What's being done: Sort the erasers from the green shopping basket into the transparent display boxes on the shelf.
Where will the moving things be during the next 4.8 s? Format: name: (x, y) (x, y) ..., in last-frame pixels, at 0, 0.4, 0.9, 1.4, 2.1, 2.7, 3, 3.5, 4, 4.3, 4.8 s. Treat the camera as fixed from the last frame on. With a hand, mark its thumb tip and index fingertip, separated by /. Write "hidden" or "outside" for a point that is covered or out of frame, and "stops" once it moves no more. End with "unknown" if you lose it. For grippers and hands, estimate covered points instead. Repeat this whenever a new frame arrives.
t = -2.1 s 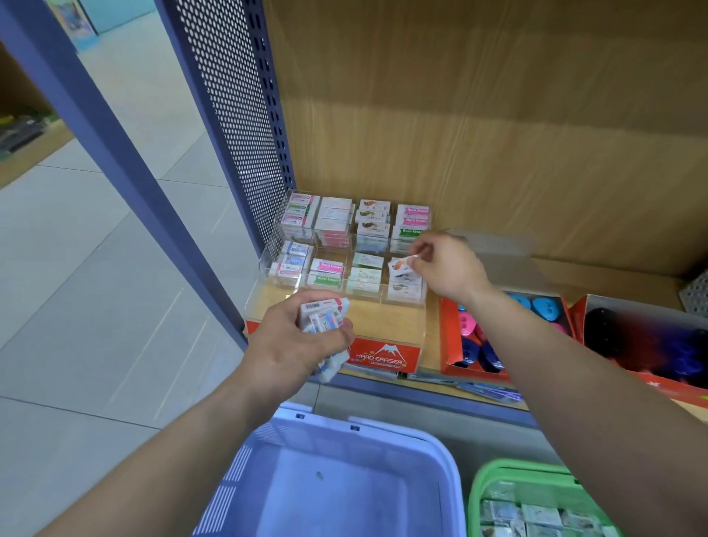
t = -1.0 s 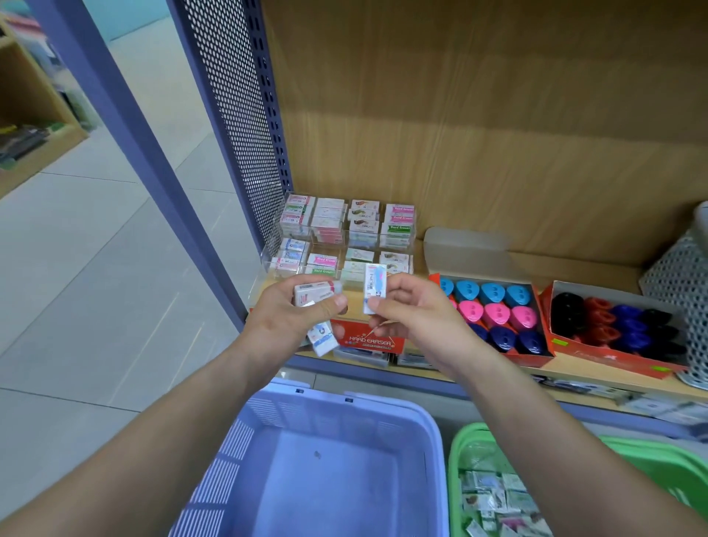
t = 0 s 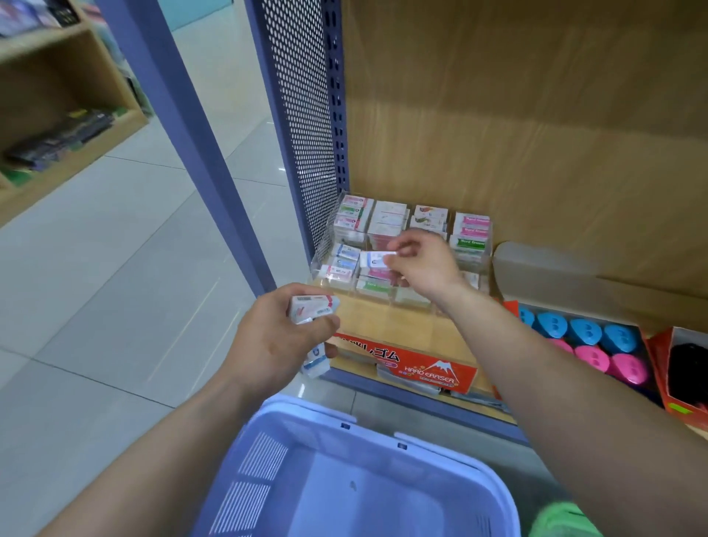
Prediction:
white eraser with blue label: (377, 260) (340, 257) stops
white eraser with pink stripe: (313, 307) (287, 299) (304, 289) (342, 299) (379, 307) (375, 262) (347, 241) (344, 249) stops
white eraser with blue label: (316, 361) (294, 347) (298, 345) (318, 361) (343, 369) (293, 353) (292, 348) (287, 341) (325, 343) (361, 363) (380, 314)
white eraser with pink label: hidden hidden hidden hidden hidden (289, 314) (283, 306) (276, 304) (310, 308) (328, 324) (300, 324)
left hand: (337, 322)/(333, 304) (309, 310)/(295, 298) (315, 304)/(311, 290) (343, 320)/(337, 297) (362, 320)/(363, 300) (310, 316)/(303, 308) (303, 308)/(299, 301) (294, 300)/(290, 291) (341, 295)/(341, 295) (362, 317)/(364, 317) (307, 325)/(314, 312)
right hand: (389, 259)/(390, 251) (347, 250)/(345, 253) (331, 272)/(316, 268) (354, 285)/(355, 287) (375, 324)/(378, 290) (378, 263)/(380, 254) (357, 240)/(357, 234) (352, 253)/(344, 252) (321, 370)/(345, 331) (370, 377)/(359, 324) (383, 310)/(397, 301)

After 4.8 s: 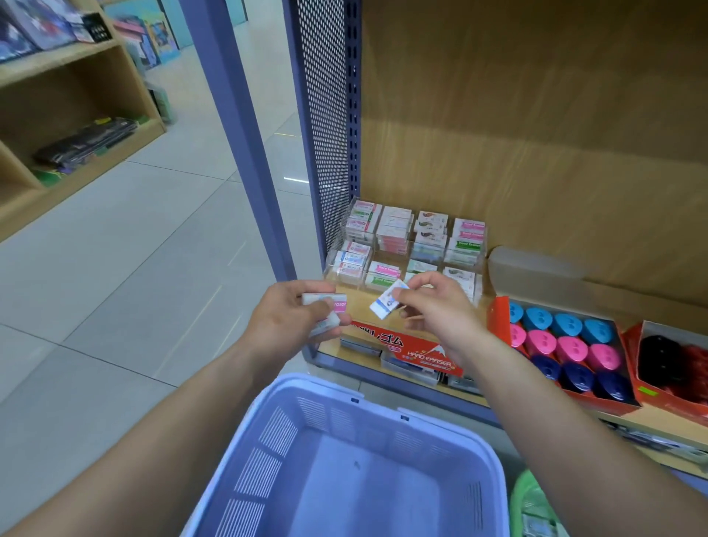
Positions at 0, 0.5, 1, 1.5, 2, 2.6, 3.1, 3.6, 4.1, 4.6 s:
white eraser with blue label: (389, 299) (349, 257) stops
white eraser with pink label: (325, 301) (299, 294) (327, 282) (371, 299) (409, 266) (386, 258) stops
white eraser with pink label: (325, 323) (295, 311) (311, 304) (343, 329) (343, 310) (318, 302) (351, 288) (398, 272) (387, 250) (409, 273)
left hand: (330, 303)/(335, 294) (300, 292)/(304, 287) (313, 275)/(317, 276) (358, 293)/(358, 303) (347, 317)/(353, 294) (328, 295)/(330, 278) (352, 279)/(347, 274) (339, 304)/(335, 282) (344, 309)/(342, 296) (473, 423)/(469, 396)
right hand: (392, 296)/(404, 289) (354, 256)/(354, 253) (347, 278)/(337, 273) (382, 306)/(381, 291) (417, 268)/(420, 261) (394, 241)/(397, 246) (359, 298)/(357, 281) (411, 276)/(409, 268) (391, 244)/(398, 244) (516, 380)/(520, 364)

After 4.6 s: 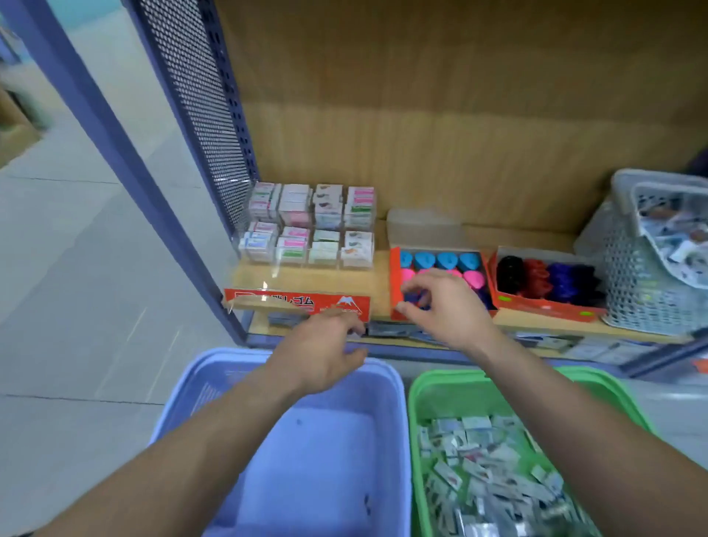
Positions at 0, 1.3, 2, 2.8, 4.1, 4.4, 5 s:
handful of white erasers: hidden (485, 466) (478, 441) (473, 444) (474, 443) (471, 447) (480, 442)
left hand: (364, 346)/(362, 328) (496, 482)/(483, 451) (493, 452)/(472, 434) (484, 437)/(478, 428) (497, 449)/(481, 430) (492, 454)/(475, 434) (504, 445)/(484, 428)
right hand: (397, 307)/(400, 295) (510, 493)/(505, 463) (510, 476)/(522, 474) (511, 459)/(505, 449) (507, 446)/(501, 437) (517, 496)/(510, 472) (516, 482)/(514, 466)

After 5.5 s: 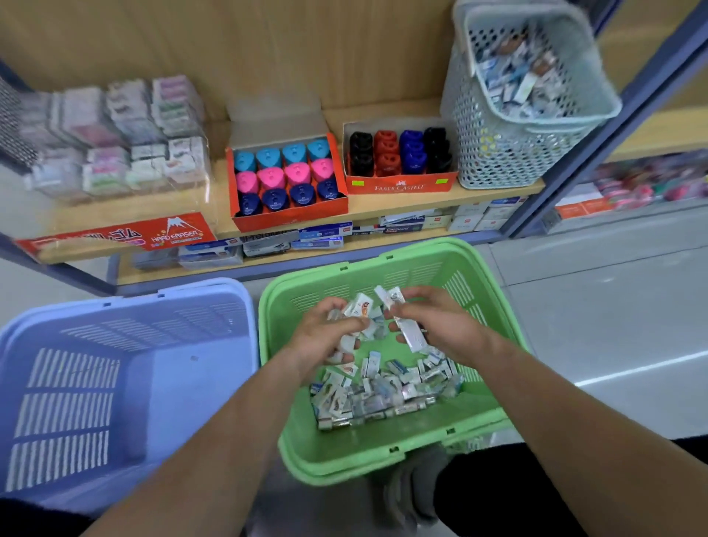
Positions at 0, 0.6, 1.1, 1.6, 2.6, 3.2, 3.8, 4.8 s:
white eraser with orange picture: (395, 298) (385, 300) (373, 304) (368, 295) (354, 267) (135, 196) (169, 144) (155, 142)
white eraser with orange picture: (360, 307) (351, 298) (352, 287) (349, 278) (314, 278) outside outside (57, 190)
handful of white erasers: (346, 327) (335, 329) (333, 304) (330, 293) (286, 281) outside outside outside
left hand: (371, 322)/(358, 309) (367, 318)/(360, 287) (377, 297)/(339, 255) (365, 294)/(344, 278) (324, 299)/(304, 269) (22, 254)/outside (16, 208)/outside (23, 205)/outside
right hand: (387, 313)/(394, 299) (366, 323)/(362, 303) (371, 306)/(372, 288) (363, 300)/(371, 283) (349, 260)/(333, 256) (156, 197)/(142, 186) (175, 134)/(173, 133) (51, 173)/(47, 171)

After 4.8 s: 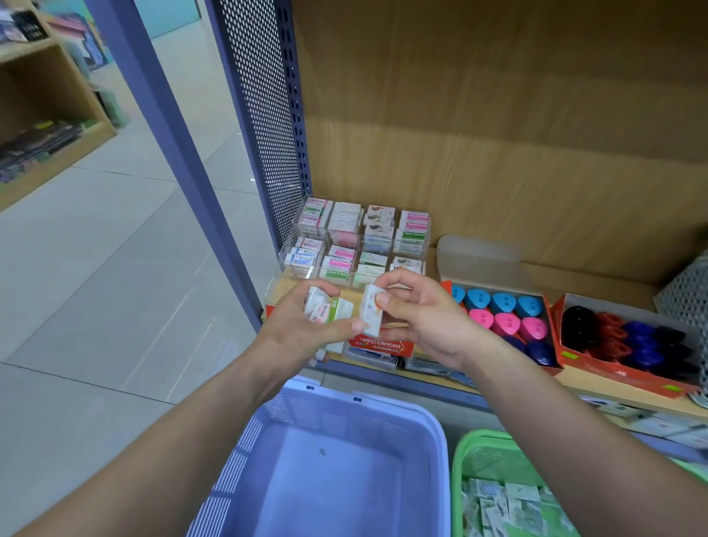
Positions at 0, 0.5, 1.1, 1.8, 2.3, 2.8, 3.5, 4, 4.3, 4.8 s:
white eraser with orange picture: (372, 310) (424, 252) (404, 258) stops
white eraser with green label: (341, 313) (339, 304) (339, 300) (341, 301) (377, 299) (377, 318) (371, 259) (369, 268) stops
white eraser with pale print: hidden hidden hidden hidden hidden hidden hidden hidden (326, 288) (356, 290)
handful of white erasers: (321, 310) (320, 300) (321, 294) (320, 296) (324, 299) (322, 310) (302, 297) (294, 287) (308, 291) (306, 296)
left hand: (367, 327)/(342, 298) (355, 315)/(337, 288) (355, 311)/(338, 286) (363, 314)/(339, 283) (374, 317)/(346, 279) (353, 327)/(342, 294) (326, 314)/(319, 279) (323, 298)/(308, 268) (346, 298)/(329, 267) (345, 308)/(337, 277)
right hand: (376, 297)/(371, 293) (428, 254)/(423, 246) (421, 244)/(422, 236) (381, 268)/(368, 266) (391, 292)/(375, 277) (392, 324)/(390, 309) (380, 255)/(375, 252) (376, 253)/(370, 249) (342, 283)/(332, 278) (374, 282)/(369, 269)

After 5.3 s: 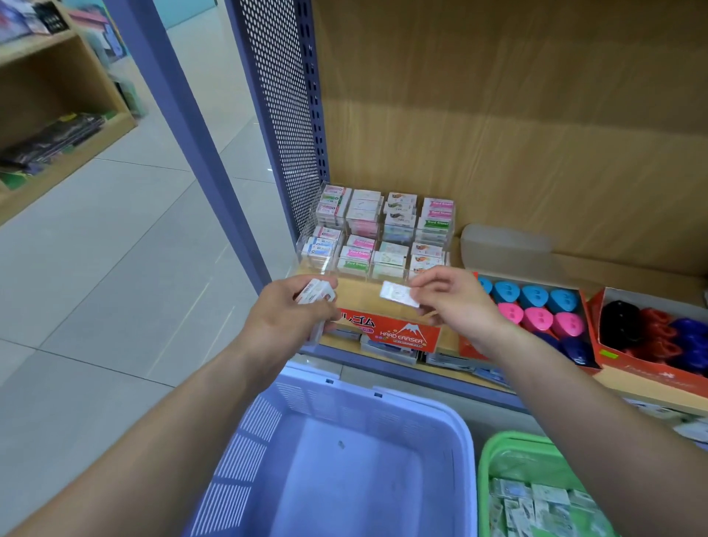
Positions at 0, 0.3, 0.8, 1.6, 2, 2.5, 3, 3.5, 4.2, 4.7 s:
white eraser with pale print: (399, 293) (399, 242) (394, 248) stops
white eraser with orange picture: (323, 292) (318, 289) (317, 278) (374, 302) (386, 299) (435, 283) (427, 262) hidden hidden (426, 265)
white eraser with brown picture: hidden hidden hidden (342, 299) (336, 299) (343, 304) (338, 288) (343, 290) (410, 296) (431, 248)
handful of white erasers: (314, 297) (308, 292) (309, 284) (338, 353) (335, 346) (341, 344) (341, 321) (348, 326) (353, 336) (345, 300)
left hand: (337, 309)/(341, 290) (336, 300)/(334, 285) (335, 283)/(333, 288) (383, 326)/(377, 307) (368, 309)/(370, 299) (367, 317)/(367, 308) (348, 295)/(360, 296) (356, 300)/(371, 298) (371, 335)/(377, 309) (357, 300)/(355, 280)
right hand: (411, 295)/(410, 289) (409, 237)/(409, 236) (408, 228)/(410, 224) (390, 289)/(388, 291) (398, 304)/(393, 285) (432, 278)/(419, 264) (424, 263)/(426, 258) (379, 276)/(366, 269) (424, 292)/(421, 285) (441, 245)/(436, 238)

